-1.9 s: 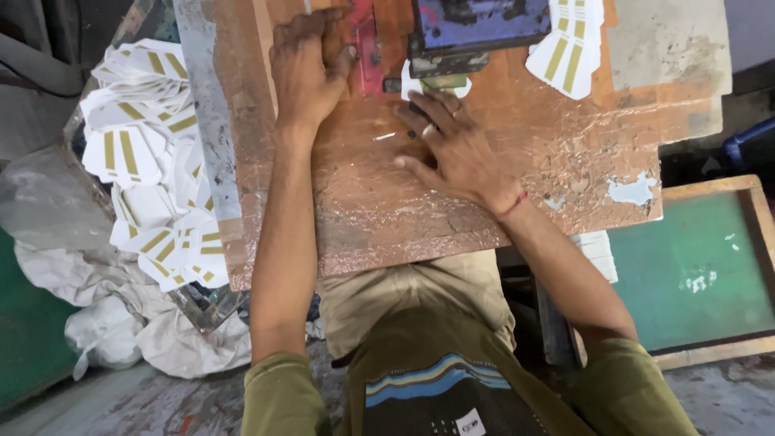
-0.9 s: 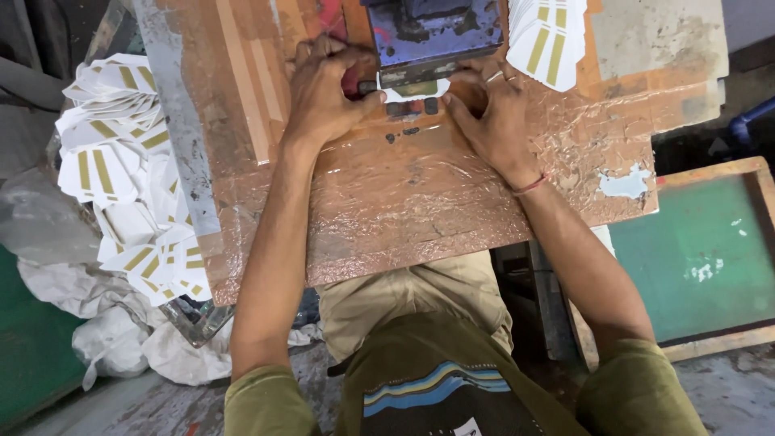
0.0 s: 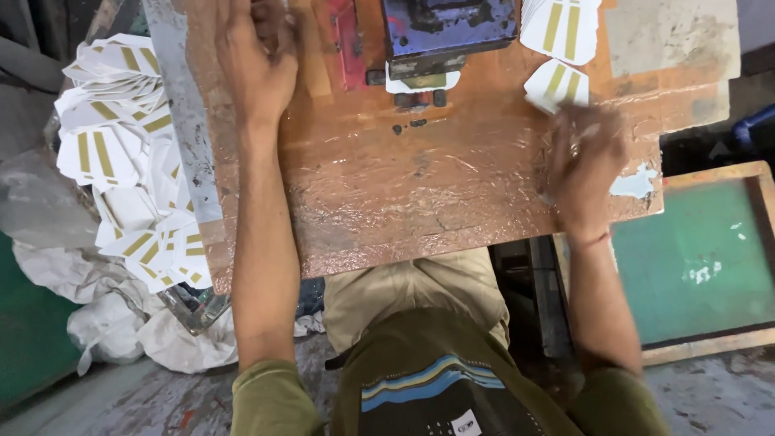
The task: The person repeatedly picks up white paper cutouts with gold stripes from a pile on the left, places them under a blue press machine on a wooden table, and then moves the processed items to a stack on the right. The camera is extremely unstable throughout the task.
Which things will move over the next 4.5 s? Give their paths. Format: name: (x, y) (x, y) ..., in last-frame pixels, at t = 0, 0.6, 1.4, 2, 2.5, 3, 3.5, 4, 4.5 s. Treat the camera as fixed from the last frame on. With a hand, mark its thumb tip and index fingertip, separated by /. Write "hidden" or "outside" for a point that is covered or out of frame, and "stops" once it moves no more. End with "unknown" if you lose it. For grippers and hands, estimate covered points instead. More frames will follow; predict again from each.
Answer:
white cutout with gold stripes: (421, 80) (426, 78) (317, 24) (314, 23) (293, 16) (279, 17) hidden hidden hidden
white cutout with gold stripes: hidden (476, 133) (419, 80) (419, 82) (419, 82) (419, 82) (294, 9) (291, 20) (289, 14)
white cutout with gold stripes: (557, 86) (554, 98) (554, 98) (554, 98) (528, 104) (470, 129) (450, 71) (421, 74) (421, 81)
left hand: (277, 26)/outside (388, 76)/(385, 23) (285, 32)/(284, 13) (282, 38)/(282, 16) (266, 32)/(266, 15) (371, 67)/(366, 16) (264, 26)/(266, 3) (301, 40)/(283, 1) (291, 41)/(273, 4)
right hand: (557, 121)/(557, 118) (438, 219)/(452, 156) (384, 162)/(386, 107) (459, 162)/(466, 128) (537, 125)/(535, 120) (439, 216)/(449, 161) (425, 144)/(445, 107) (398, 160)/(413, 124) (529, 74)/(547, 34)

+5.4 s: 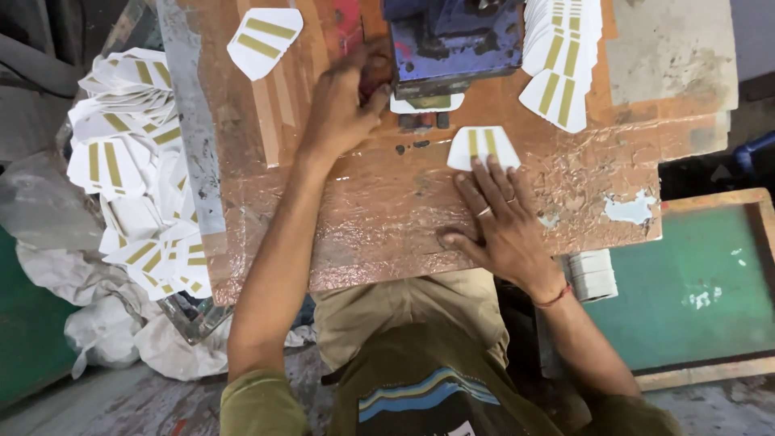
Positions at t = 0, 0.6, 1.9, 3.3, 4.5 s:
white cutout with gold stripes: (426, 101) (328, 45) (280, 46) hidden hidden
white cutout with gold stripes: (483, 148) (427, 98) stops
white cutout with gold stripes: (555, 99) (555, 99) (481, 167) hidden hidden
left hand: (388, 87)/(387, 39) (308, 45)/(289, 38) (388, 89)/(387, 42) unknown
right hand: (445, 239)/(459, 177) (391, 175)/(398, 122) (465, 213)/(469, 197) (437, 243)/(441, 214) (494, 193)/(502, 167)

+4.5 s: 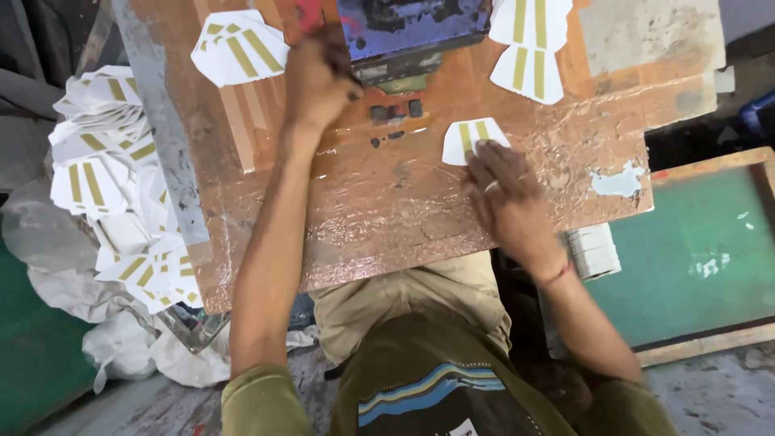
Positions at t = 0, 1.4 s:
white cutout with gold stripes: (475, 140) (398, 84)
left hand: (341, 58)/(355, 40) (256, 22)/(246, 14)
right hand: (477, 176)/(484, 149) (505, 92)/(521, 82)

